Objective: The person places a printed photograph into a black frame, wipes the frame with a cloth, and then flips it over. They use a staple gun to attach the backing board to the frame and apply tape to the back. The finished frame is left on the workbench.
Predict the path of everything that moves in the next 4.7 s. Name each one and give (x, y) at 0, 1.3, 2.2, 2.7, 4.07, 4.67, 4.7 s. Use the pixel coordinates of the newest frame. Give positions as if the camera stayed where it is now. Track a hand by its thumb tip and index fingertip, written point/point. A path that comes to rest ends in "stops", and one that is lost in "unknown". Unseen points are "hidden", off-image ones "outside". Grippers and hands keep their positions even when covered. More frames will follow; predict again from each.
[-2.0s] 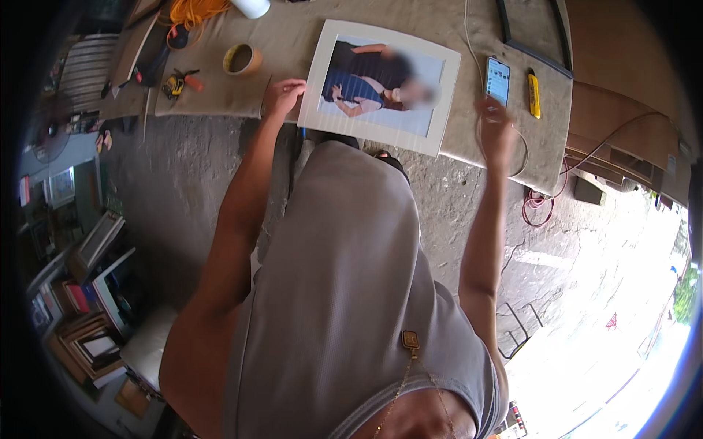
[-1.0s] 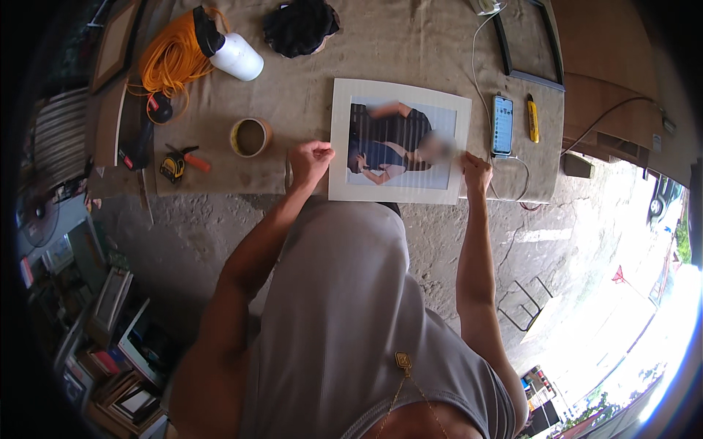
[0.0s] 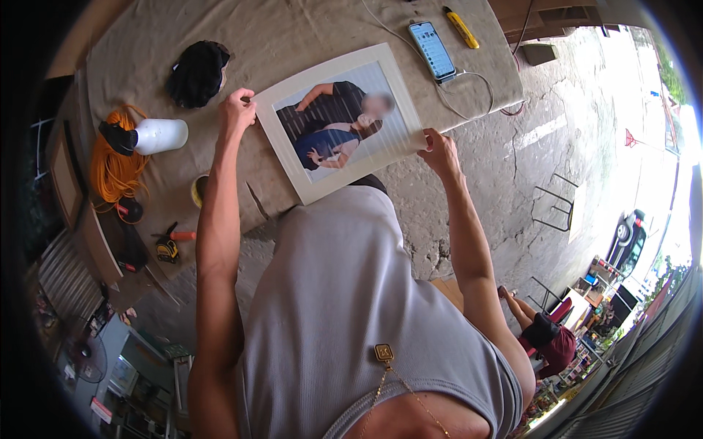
left hand: (253, 103)/(252, 95) (318, 205)/(280, 167) (302, 197)/(272, 167) (303, 192)/(275, 166) (262, 172)/(255, 168) (305, 209)/(286, 212) (305, 210)/(286, 214)
right hand: (420, 153)/(423, 133) (418, 150)/(422, 127) (408, 149)/(414, 123) (408, 147)/(415, 122) (384, 84)/(386, 77) outside outside

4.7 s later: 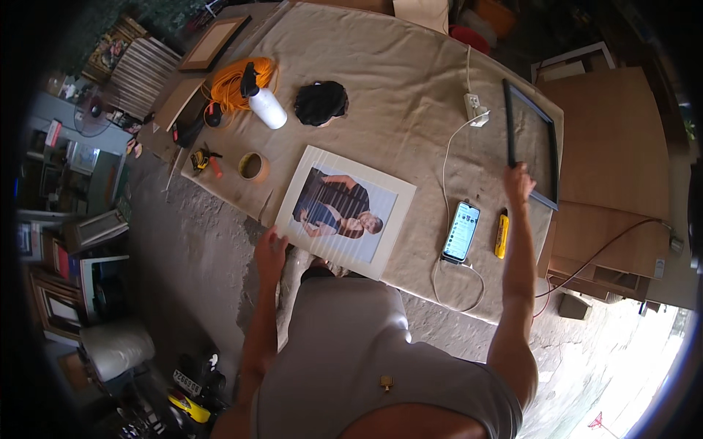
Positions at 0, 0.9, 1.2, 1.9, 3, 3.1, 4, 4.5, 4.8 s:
black picture frame: (532, 143) (545, 283) (427, 298) outside outside outside outside outside outside
dark wiping cloth: (321, 103) (361, 106) (322, 278) (322, 411) outside outside outside outside outside
left hand: (286, 239)/(274, 227) (343, 97)/(349, 87) (333, 180)/(394, 238) (292, 406)/(330, 411) (267, 401)/(303, 421) (256, 399)/(287, 424) (283, 432)/(292, 430) (243, 408)/(248, 411) (229, 393)/(260, 408)
right hand: (508, 167)/(516, 168) (475, 436)/(495, 417) (398, 403)/(406, 384) (318, 400)/(330, 400) outside outside outside outside outside

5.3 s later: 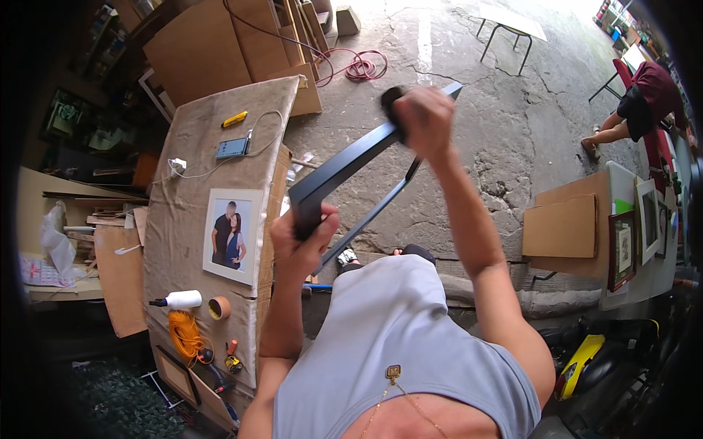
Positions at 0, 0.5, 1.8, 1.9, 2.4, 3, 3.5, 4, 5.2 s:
black picture frame: (368, 181) (354, 183) (365, 182) (362, 181) (308, 190) (345, 177) (310, 203) (239, 264) (243, 232)
dark wiping cloth: (397, 109) (389, 98) (411, 102) (379, 119) (441, 82) (387, 108) (356, 80) (375, 164) (185, 218)
left hand: (334, 216)/(332, 211) (324, 244)/(317, 240) (325, 236)/(319, 233) (328, 232)/(323, 229) (261, 283)/(253, 279) (295, 243)/(266, 200) (254, 272)/(264, 261) (194, 370)/(206, 358) (214, 267)/(218, 274)
right hand: (390, 101)/(397, 109) (386, 96)/(390, 103) (408, 94)/(420, 106) (369, 123)/(389, 131) (457, 50)/(440, 51) (302, 117)/(319, 120) (350, 72)/(360, 76) (349, 142)/(357, 152) (247, 182)/(247, 172)

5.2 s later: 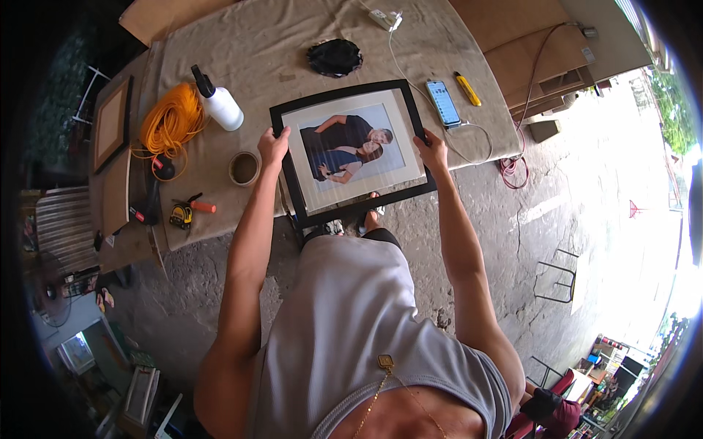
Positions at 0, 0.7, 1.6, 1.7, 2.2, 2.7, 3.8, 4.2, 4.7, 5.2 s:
matted couple photograph with brown backing board: (351, 149) (351, 149) (350, 149) (350, 149) (353, 146) (352, 148) (360, 143) (361, 127) (344, 138) (346, 139)
black picture frame: (353, 150) (349, 151) (346, 154) (347, 153) (352, 151) (351, 152) (357, 143) (359, 131) (344, 140) (346, 140)
left hand: (288, 125)/(278, 129) (284, 134)/(269, 131) (298, 211)/(294, 215) (303, 214)/(299, 213) (297, 212)/(302, 206) (297, 180)/(297, 173) (283, 189)/(278, 161) (274, 142)/(271, 133) (281, 154)/(286, 148) (300, 156)/(301, 134)
right hand: (414, 138)/(421, 131) (403, 139)/(410, 131) (413, 178)/(421, 176) (415, 178)/(425, 178) (429, 168)/(417, 165) (423, 162)/(409, 155) (440, 152)/(431, 138) (426, 111)/(422, 98) (404, 128)/(394, 120) (399, 125)/(387, 115)

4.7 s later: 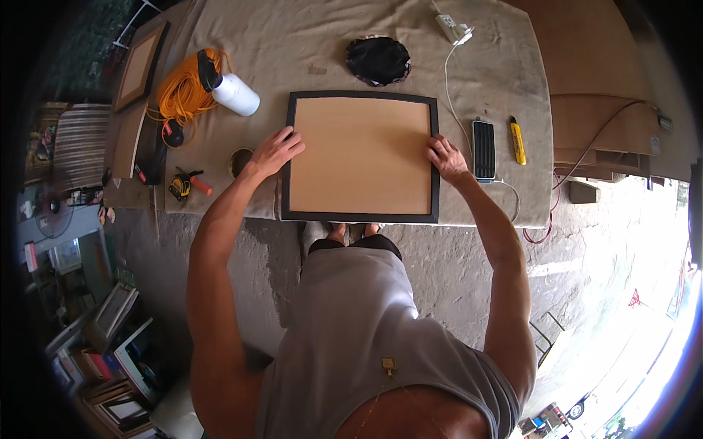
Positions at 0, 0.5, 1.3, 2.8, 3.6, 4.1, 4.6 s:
dark wiping cloth: (378, 59) (378, 59) (373, 57) (353, 32) stops
left hand: (290, 151)/(297, 147) (310, 160)/(318, 135) (348, 170)/(352, 120) (217, 82)/(200, 69) (192, 158)/(182, 145) (204, 183)/(186, 169) (226, 175)/(198, 170)
right hand: (433, 160)/(425, 148) (428, 155)/(418, 140) (384, 72)/(389, 53) (340, 153)/(347, 149) (352, 174)/(359, 169) (359, 202)/(366, 198) (399, 261)/(406, 254)

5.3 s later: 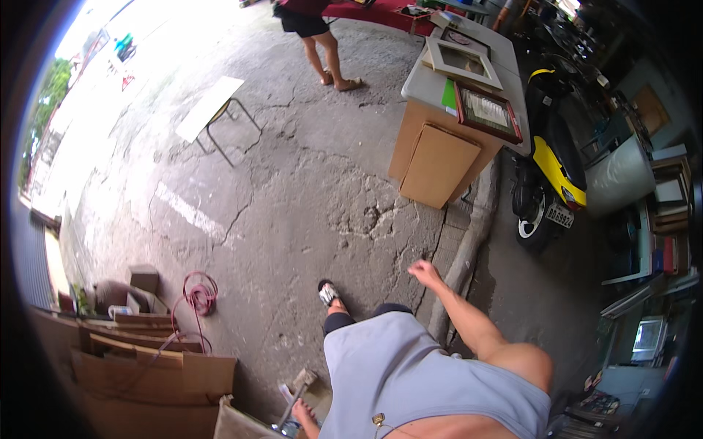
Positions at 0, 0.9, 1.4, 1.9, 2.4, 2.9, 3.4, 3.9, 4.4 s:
dark red staple gun: hidden hidden (419, 21) (419, 21) (419, 24) (421, 8) outside (355, 14) (301, 66)
left hand: (299, 398)/(301, 400) (292, 153)/(292, 158) (313, 104)/(313, 108) (396, 22)/(395, 26) (421, 28)/(415, 32) (420, 11)/(416, 14) outside (356, 21)/(350, 23) (314, 64)/(316, 70)
right hand: (405, 273)/(409, 271) (379, 183)/(382, 187) (377, 77)/(380, 81) (418, 19)/(421, 21) (424, 22)/(431, 20) (434, 19)/(440, 20) (422, 17)/(426, 16) (376, 35)/(375, 36) (310, 63)/(310, 73)

